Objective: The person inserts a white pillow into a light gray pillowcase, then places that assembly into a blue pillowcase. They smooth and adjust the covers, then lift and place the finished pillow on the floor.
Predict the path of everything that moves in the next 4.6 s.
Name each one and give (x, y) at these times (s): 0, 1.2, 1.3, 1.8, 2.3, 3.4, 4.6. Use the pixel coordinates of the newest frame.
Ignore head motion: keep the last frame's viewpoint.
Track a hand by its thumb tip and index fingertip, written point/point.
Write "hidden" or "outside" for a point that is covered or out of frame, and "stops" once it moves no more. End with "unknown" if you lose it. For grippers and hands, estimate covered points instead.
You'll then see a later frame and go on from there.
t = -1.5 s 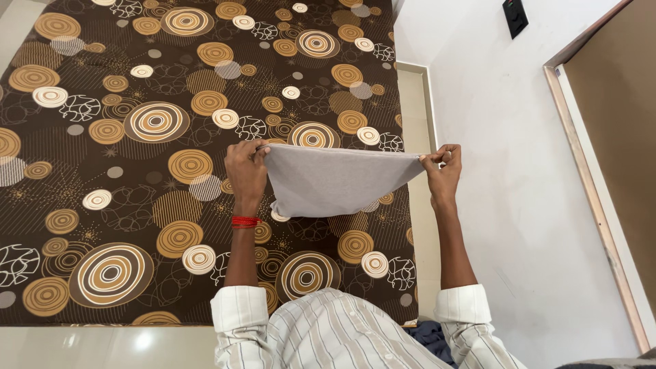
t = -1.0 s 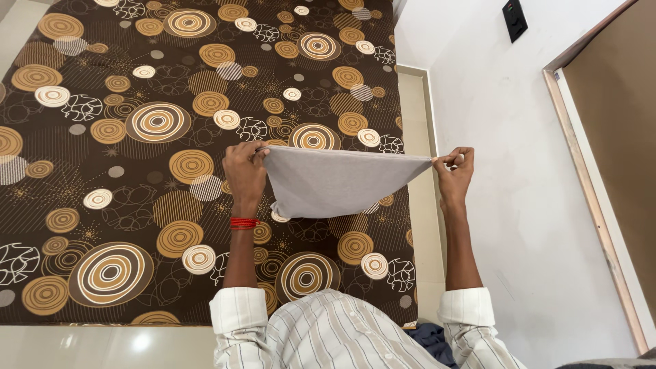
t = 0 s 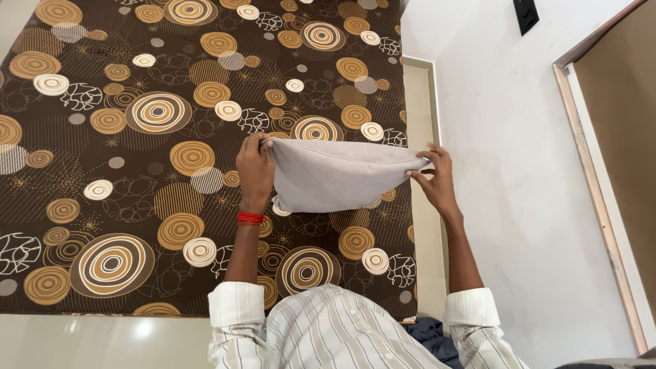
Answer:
light gray pillow: (338, 175) (333, 149) (335, 153) (335, 181) (341, 87) (304, 166) (312, 192)
left hand: (269, 141)/(266, 139) (251, 112)/(252, 110) (247, 126)/(249, 123) (257, 83)/(261, 88) (262, 56)/(262, 61) (300, 222)/(300, 222) (340, 318)/(336, 319)
right hand: (413, 169)/(421, 157) (447, 138)/(446, 137) (449, 157)/(446, 155) (448, 120)/(445, 114) (442, 98)/(438, 92) (355, 235)/(353, 234) outside

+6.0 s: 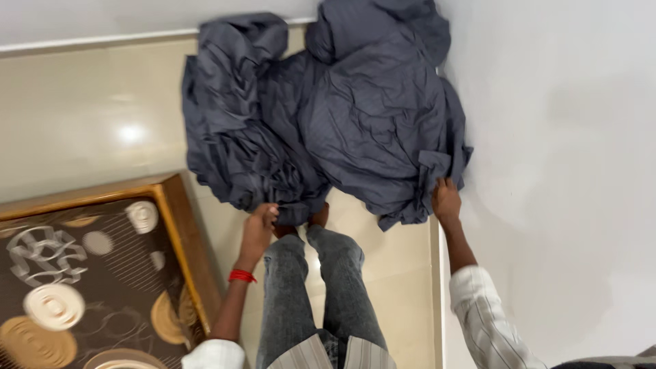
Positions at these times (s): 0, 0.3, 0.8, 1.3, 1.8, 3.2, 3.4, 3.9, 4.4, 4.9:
blue pillowcase: (384, 138) (394, 142) (397, 171) (356, 270) outside outside outside outside outside outside
left hand: (274, 209)/(276, 207) (281, 199)/(289, 192) (353, 214)/(347, 181) unknown
right hand: (433, 182)/(434, 175) (438, 193)/(441, 170) (401, 194)/(400, 191) unknown

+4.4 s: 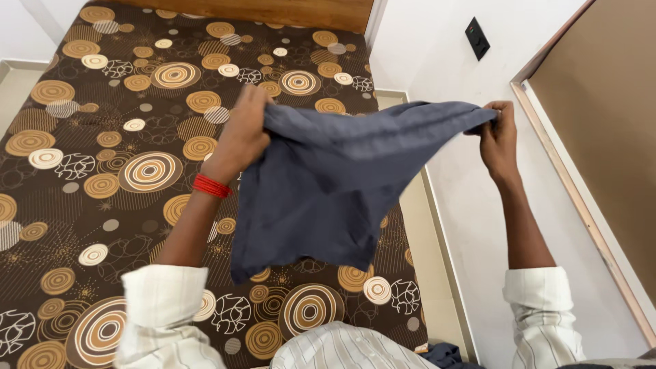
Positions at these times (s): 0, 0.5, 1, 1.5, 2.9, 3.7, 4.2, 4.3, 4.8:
blue pillowcase: (328, 179) (346, 202) (335, 206) (342, 192) (316, 194) (325, 238) (323, 24) (313, 84) (316, 167)
left hand: (259, 129)/(270, 105) (291, 147)/(290, 142) (271, 161)/(278, 131) (269, 115)/(271, 107) (240, 107)/(237, 119) (268, 151)/(271, 150) (224, 26)/(227, 1) (231, 94)/(236, 78) (277, 236)/(280, 226)
right hand: (488, 115)/(488, 111) (498, 117)/(489, 115) (488, 127)/(482, 136) (479, 113)/(476, 123) (467, 152)/(460, 159) (420, 178)/(413, 179) (452, 32)/(452, 42) (419, 103)/(420, 114) (363, 221)/(370, 217)

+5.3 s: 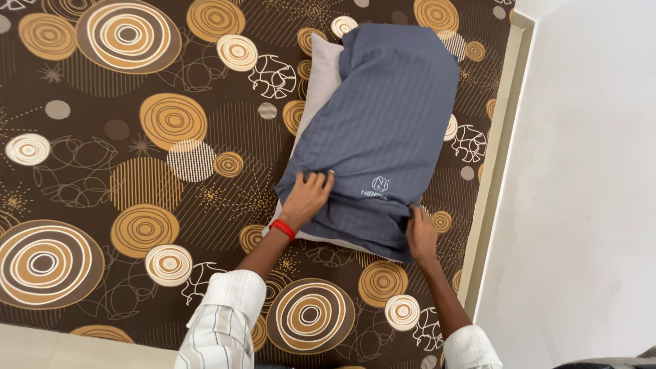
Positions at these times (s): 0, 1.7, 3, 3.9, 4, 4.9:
light gray pillow: (320, 92) (320, 92) (320, 92) (397, 252) (390, 254) (380, 225)
blue pillowcase: (377, 138) (452, 37) (412, 99) (417, 105) (416, 107) (410, 110)
right hand: (412, 218)/(412, 205) (526, 105)/(531, 83) (460, 181)/(456, 180) (440, 192)/(440, 184) (443, 197)/(443, 183) (441, 170)/(442, 164)

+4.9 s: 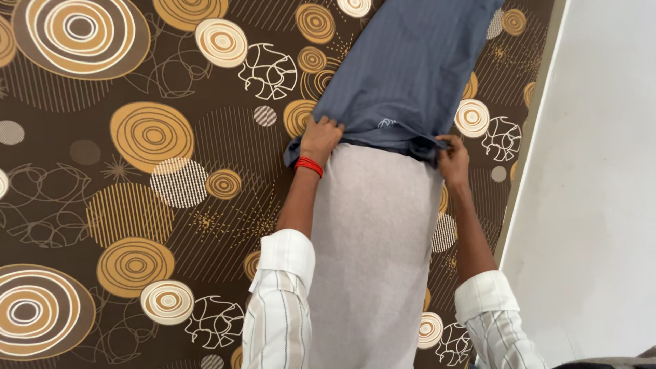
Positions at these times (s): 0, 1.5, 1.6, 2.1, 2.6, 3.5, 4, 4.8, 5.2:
light gray pillow: (371, 256) (371, 256) (371, 256) (371, 256) (350, 228) (341, 227) (341, 229) (350, 228) (344, 235)
blue pillowcase: (405, 74) (383, 87) (386, 91) (395, 88) (381, 94) (377, 96) (381, 100) stops
left hand: (333, 133)/(339, 124) (354, 106)/(363, 92) (329, 105)/(337, 87) (310, 88)/(312, 72) (290, 137)/(294, 128) (301, 140)/(296, 138) (302, 153)/(301, 142) (309, 144)/(312, 124) (291, 163)/(301, 142)
right hand: (437, 147)/(439, 139) (449, 128)/(451, 119) (449, 141)/(450, 130) (450, 133)/(457, 114) (433, 159)/(428, 157) (437, 163)/(434, 160) (430, 168)/(435, 161) (424, 173)/(408, 179) (417, 176)/(420, 166)

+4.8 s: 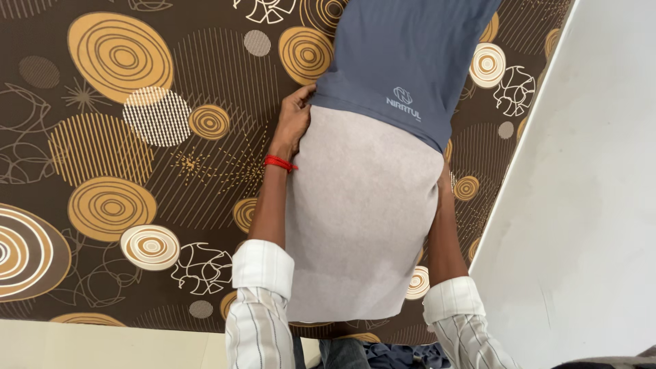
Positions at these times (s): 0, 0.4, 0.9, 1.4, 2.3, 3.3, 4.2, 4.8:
light gray pillow: (361, 210) (353, 215) (359, 222) (347, 227) (340, 238) (336, 243) (347, 248) (353, 255)
blue pillowcase: (405, 59) (400, 64) (408, 70) (398, 71) (389, 91) (393, 103) (409, 97) (427, 129)
left hand: (314, 106)/(319, 82) (292, 127)/(305, 103) (318, 121)/(323, 94) (301, 135)/(303, 116) (284, 176)/(291, 162) (293, 186)/(298, 175) (342, 57)/(338, 57) (431, 99)/(430, 87)
right hand: (440, 151)/(419, 157) (428, 154)/(432, 142) (440, 170)/(427, 164) (429, 161)/(434, 149) (414, 187)/(413, 175) (389, 187)/(391, 177) (378, 199)/(388, 187) (368, 205)/(380, 195)

